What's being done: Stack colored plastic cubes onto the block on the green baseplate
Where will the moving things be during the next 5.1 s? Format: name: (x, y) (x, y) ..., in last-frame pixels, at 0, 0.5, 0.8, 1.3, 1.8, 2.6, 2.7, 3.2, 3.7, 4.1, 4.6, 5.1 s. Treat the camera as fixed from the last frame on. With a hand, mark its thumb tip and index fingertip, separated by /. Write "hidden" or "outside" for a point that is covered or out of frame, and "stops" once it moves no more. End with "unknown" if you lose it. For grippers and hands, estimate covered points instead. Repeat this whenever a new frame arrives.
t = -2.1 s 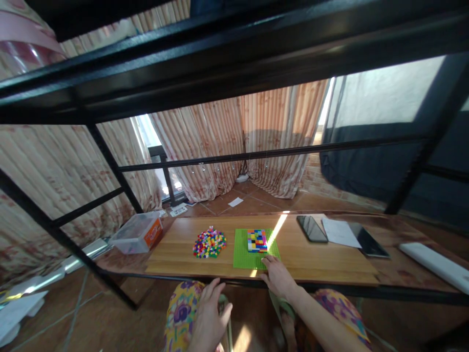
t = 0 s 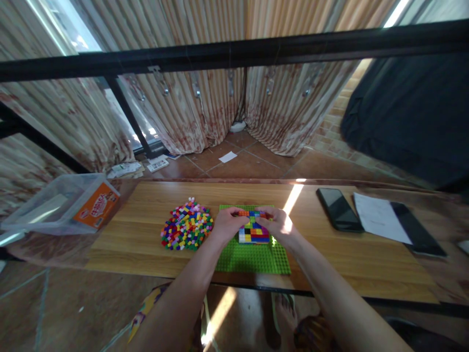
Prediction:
left hand: (247, 221)/(248, 216) (242, 215)/(244, 210) (237, 212)/(238, 206) (248, 222)/(250, 213) (241, 225)/(241, 214) (200, 231)/(202, 230) (200, 231)/(202, 232) (220, 223)/(225, 225) (247, 226)/(245, 223) (245, 228)/(243, 224) (184, 218)/(192, 215) (184, 217)/(188, 207)
right hand: (255, 219)/(253, 212) (261, 212)/(259, 207) (267, 207)/(264, 205) (262, 213)/(257, 212) (263, 214)/(259, 213) (263, 215)/(260, 214) (263, 215)/(260, 214) (266, 206)/(262, 205) (250, 225)/(242, 219) (245, 229)/(239, 226) (210, 242)/(208, 242) (211, 240)/(207, 236)

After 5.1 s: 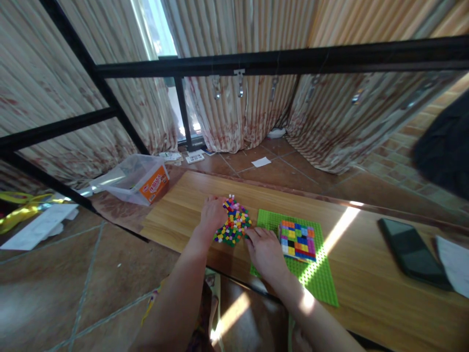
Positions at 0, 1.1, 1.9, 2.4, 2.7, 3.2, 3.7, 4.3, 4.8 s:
light blue plastic cube: hidden hidden hidden (241, 214) (256, 221) stops
pink plastic cube: hidden hidden hidden (247, 216) (261, 221) stops
left hand: (223, 209)/(227, 201) (218, 211)/(223, 205) (216, 216)/(219, 212) (244, 218)/(245, 214) (261, 227)/(258, 221) (268, 228)/(267, 222) (273, 228)/(268, 226) (269, 229)/(266, 227) (268, 229)/(266, 225)
right hand: (248, 239)/(244, 234) (248, 243)/(244, 244) (248, 241)/(243, 242) (256, 221)/(254, 216) (261, 223)/(260, 218) (267, 229)/(268, 216) (268, 225)/(266, 221) stops

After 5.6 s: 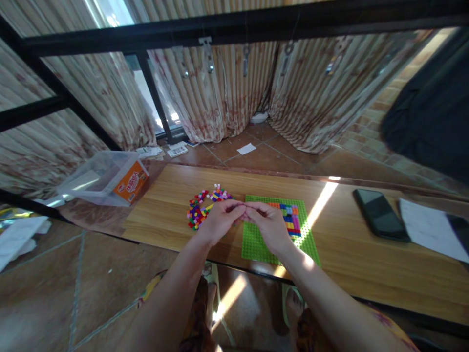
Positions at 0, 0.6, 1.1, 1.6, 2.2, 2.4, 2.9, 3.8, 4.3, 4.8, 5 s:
light blue plastic cube: (229, 208) (220, 208) (221, 208) (227, 205) (257, 219) (275, 213) (287, 216) (272, 219) (272, 221) hidden hidden
left hand: (249, 207)/(251, 209) (227, 210)/(232, 207) (227, 212)/(231, 205) (232, 211)/(229, 205) (260, 224)/(265, 205) (261, 217)/(263, 204) (261, 216)/(262, 210) (270, 219)/(272, 212) stops
right hand: (246, 209)/(244, 205) (235, 216)/(232, 209) (238, 216)/(233, 211) (241, 219)/(236, 210) (257, 225)/(251, 219) (281, 218)/(275, 214) (290, 220)/(284, 216) (280, 218)/(275, 215) (277, 218)/(272, 220) stops

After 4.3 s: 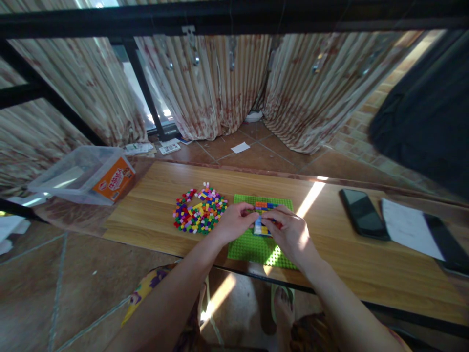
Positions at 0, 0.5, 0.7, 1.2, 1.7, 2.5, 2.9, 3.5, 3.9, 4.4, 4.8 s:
yellow plastic cube: hidden hidden hidden hidden hidden hidden (237, 213) (265, 211) (289, 210) (282, 209) (280, 207)
left hand: (259, 216)/(258, 212) (259, 216)/(257, 211) (259, 217)/(257, 211) (195, 203)/(197, 205) (196, 210)/(200, 208) (198, 205)/(203, 204) (235, 218)/(239, 216) (252, 215)/(255, 214) (250, 210)/(252, 209) (255, 213)/(257, 211) (255, 214)/(257, 212)
right hand: (264, 218)/(259, 220) (263, 218)/(259, 223) (263, 219)/(260, 223) (268, 217)/(266, 217) (265, 218)/(263, 218) (264, 218)/(262, 219) (253, 223)/(251, 210) (273, 214)/(270, 210) (296, 212)/(291, 213) (283, 213)/(284, 214) (279, 209)/(281, 203)

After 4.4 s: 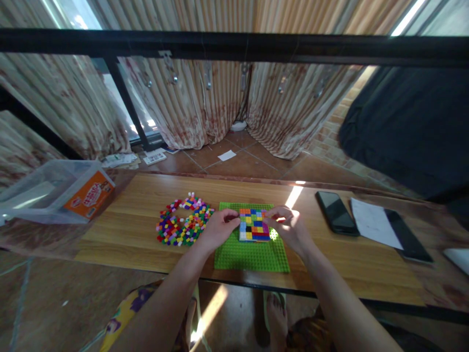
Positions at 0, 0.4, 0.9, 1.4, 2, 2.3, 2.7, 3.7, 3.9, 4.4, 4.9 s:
purple plastic cube: hidden hidden hidden hidden hidden hidden hidden (203, 211) (218, 218) (227, 221) (224, 221)
yellow plastic cube: hidden hidden hidden hidden hidden hidden hidden (200, 212) (214, 218) (217, 222) (220, 227)
left hand: (240, 221)/(242, 218) (240, 221)/(242, 219) (240, 220)/(244, 217) (225, 213)/(230, 205) (192, 223)/(200, 217) (176, 212)/(184, 206) (188, 209)/(193, 202) (202, 212)/(205, 206) (217, 219)/(219, 211) (227, 219)/(229, 217) (226, 220)/(227, 218)
right hand: (266, 219)/(266, 219) (261, 216)/(264, 209) (267, 211)/(268, 206) (273, 205)/(272, 202) (226, 238)/(220, 239) (226, 239)/(219, 239) (228, 239)/(220, 240) (226, 229)/(224, 228) (225, 223)/(224, 224) (222, 224)/(227, 232) (226, 221)/(226, 227)

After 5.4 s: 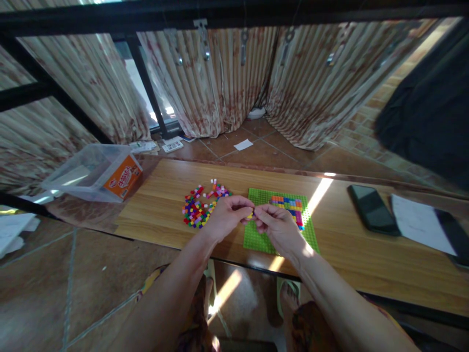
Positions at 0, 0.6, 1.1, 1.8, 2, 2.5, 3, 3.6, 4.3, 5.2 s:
purple plastic cube: (254, 211) (257, 218) (252, 214) (246, 210) (242, 210) hidden hidden hidden hidden hidden
dark blue plastic cube: hidden hidden hidden hidden hidden (226, 194) (246, 204) (234, 215) hidden hidden
yellow plastic cube: hidden hidden hidden hidden hidden hidden hidden hidden (234, 202) (282, 219)
left hand: (256, 210)/(255, 210) (250, 210)/(251, 203) (252, 213)/(250, 208) (215, 191)/(212, 191) (213, 196)/(212, 194) (229, 197)/(227, 192) (235, 201)/(237, 194) (221, 208)/(226, 202) (230, 206)/(233, 207) (275, 217)/(277, 219)
right hand: (254, 209)/(254, 215) (253, 207)/(252, 213) (251, 208)/(252, 217) (235, 208)/(236, 211) (233, 212)/(232, 206) (236, 207)/(231, 199) (251, 207)/(248, 206) (236, 220)/(233, 216) (245, 215)/(239, 213) (291, 220)/(284, 219)

